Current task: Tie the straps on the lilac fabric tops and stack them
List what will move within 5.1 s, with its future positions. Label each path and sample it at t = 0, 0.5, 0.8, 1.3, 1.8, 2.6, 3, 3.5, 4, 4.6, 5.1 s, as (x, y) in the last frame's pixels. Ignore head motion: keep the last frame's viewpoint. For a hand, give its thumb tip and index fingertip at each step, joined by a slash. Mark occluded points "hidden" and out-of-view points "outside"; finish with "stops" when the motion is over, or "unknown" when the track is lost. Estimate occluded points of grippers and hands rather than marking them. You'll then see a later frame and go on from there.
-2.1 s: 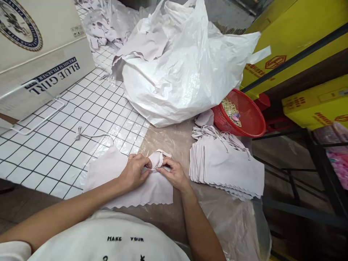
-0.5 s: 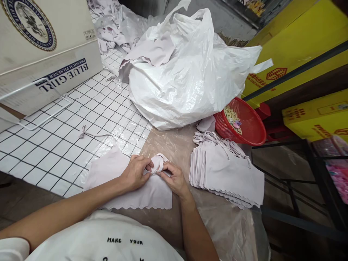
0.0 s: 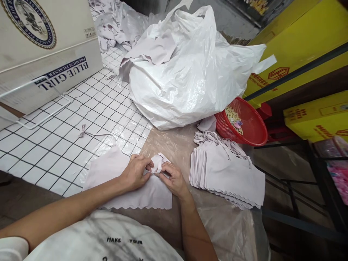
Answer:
lilac fabric top with straps: (130, 191) (130, 191) (131, 191) (129, 191) (129, 181) (125, 184) (116, 189) (120, 189) (119, 190) (118, 188) (121, 186)
left hand: (148, 173)/(152, 169) (147, 173)/(153, 167) (152, 169)/(152, 171) (152, 172)/(152, 175) (155, 173)/(160, 160) (117, 167)/(124, 155) (118, 168)/(124, 157) (118, 168)/(125, 152) (116, 166)/(120, 147) stops
right hand: (157, 172)/(159, 175) (154, 169)/(156, 172) (155, 168)/(157, 169) (168, 145)/(171, 143) (158, 135)/(158, 133) (115, 135)/(117, 134) (85, 152)/(90, 152) (111, 162)/(121, 165) (101, 193)/(115, 193) (119, 161)/(121, 165) (119, 156)/(123, 160)

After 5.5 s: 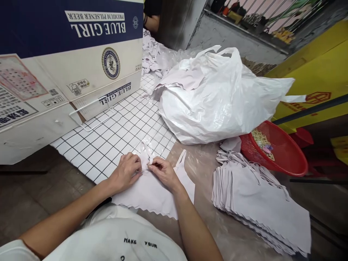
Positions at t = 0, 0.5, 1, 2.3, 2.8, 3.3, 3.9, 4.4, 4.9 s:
lilac fabric top with straps: (152, 191) (152, 192) (152, 193) (150, 188) (172, 218) (273, 132) (300, 188) (282, 212) (268, 210)
left hand: (140, 171)/(139, 172) (144, 172)/(144, 173) (143, 172)/(144, 175) (120, 187)/(112, 187) unknown
right hand: (148, 165)/(148, 168) (150, 170)/(152, 172) (150, 173)/(151, 174) (184, 205)/(192, 211) (241, 231)/(234, 227) outside outside/(347, 212) (319, 238)/(321, 247) (338, 241)/(337, 241)

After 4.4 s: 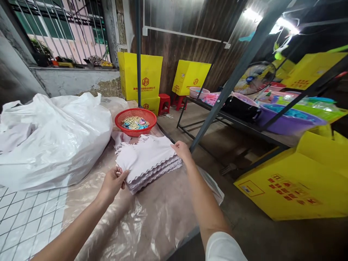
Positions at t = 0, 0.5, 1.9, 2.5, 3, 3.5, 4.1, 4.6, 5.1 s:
lilac fabric top with straps: hidden hidden hidden hidden hidden hidden outside outside (17, 226)
left hand: (132, 169)/(122, 175) (118, 181)/(113, 189) (2, 177)/outside outside/(8, 157) unknown
right hand: (172, 145)/(175, 148) (166, 143)/(170, 142) (4, 213)/outside (9, 213)/outside (2, 215)/outside unknown

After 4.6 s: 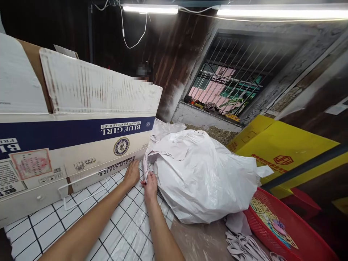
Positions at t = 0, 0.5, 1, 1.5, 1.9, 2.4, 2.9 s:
lilac fabric top with straps: (146, 168) (149, 227) outside outside outside outside outside
left hand: (136, 170)/(141, 162) (135, 170)/(139, 163) (138, 221)/(136, 222) (156, 234)/(151, 236) (164, 233)/(155, 226) (144, 230)/(140, 224) (156, 227)/(143, 228)
right hand: (148, 171)/(147, 174) (172, 260)/outside outside outside outside (156, 260)/(159, 241) (182, 242)/(177, 253)

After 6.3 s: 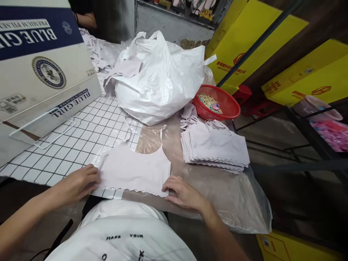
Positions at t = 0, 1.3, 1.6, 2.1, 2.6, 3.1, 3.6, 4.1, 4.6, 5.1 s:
lilac fabric top with straps: (134, 170) (137, 169) (137, 174) (137, 173) (140, 171) (143, 177) (142, 177) (142, 176) (138, 174) (139, 174)
right hand: (166, 193)/(164, 191) (172, 191)/(172, 192) (172, 192)/(176, 197) (180, 181)/(182, 173) (175, 173)/(173, 167) (163, 141)/(164, 143) (161, 140)/(166, 141) (163, 124)/(164, 126) (167, 183)/(163, 182) (161, 148)/(166, 152)

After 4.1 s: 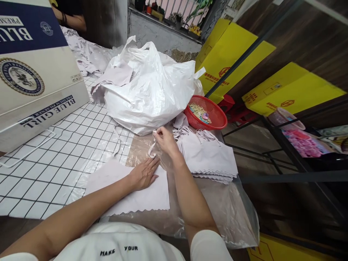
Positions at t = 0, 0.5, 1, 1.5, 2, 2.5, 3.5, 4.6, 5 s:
left hand: (157, 175)/(161, 162) (156, 175)/(161, 162) (155, 174)/(160, 162) (156, 175)/(160, 163) (156, 175)/(161, 164) (145, 177)/(144, 174) (144, 177)/(145, 179) (145, 174)/(146, 178) (145, 177)/(146, 178)
right hand: (153, 135)/(154, 137) (158, 204)/(153, 202) (152, 160)/(157, 165) (158, 180)/(158, 189) (168, 195)/(161, 195) (153, 167)/(150, 165) (149, 172)/(149, 172) (149, 173)/(146, 167) (148, 173)/(147, 175)

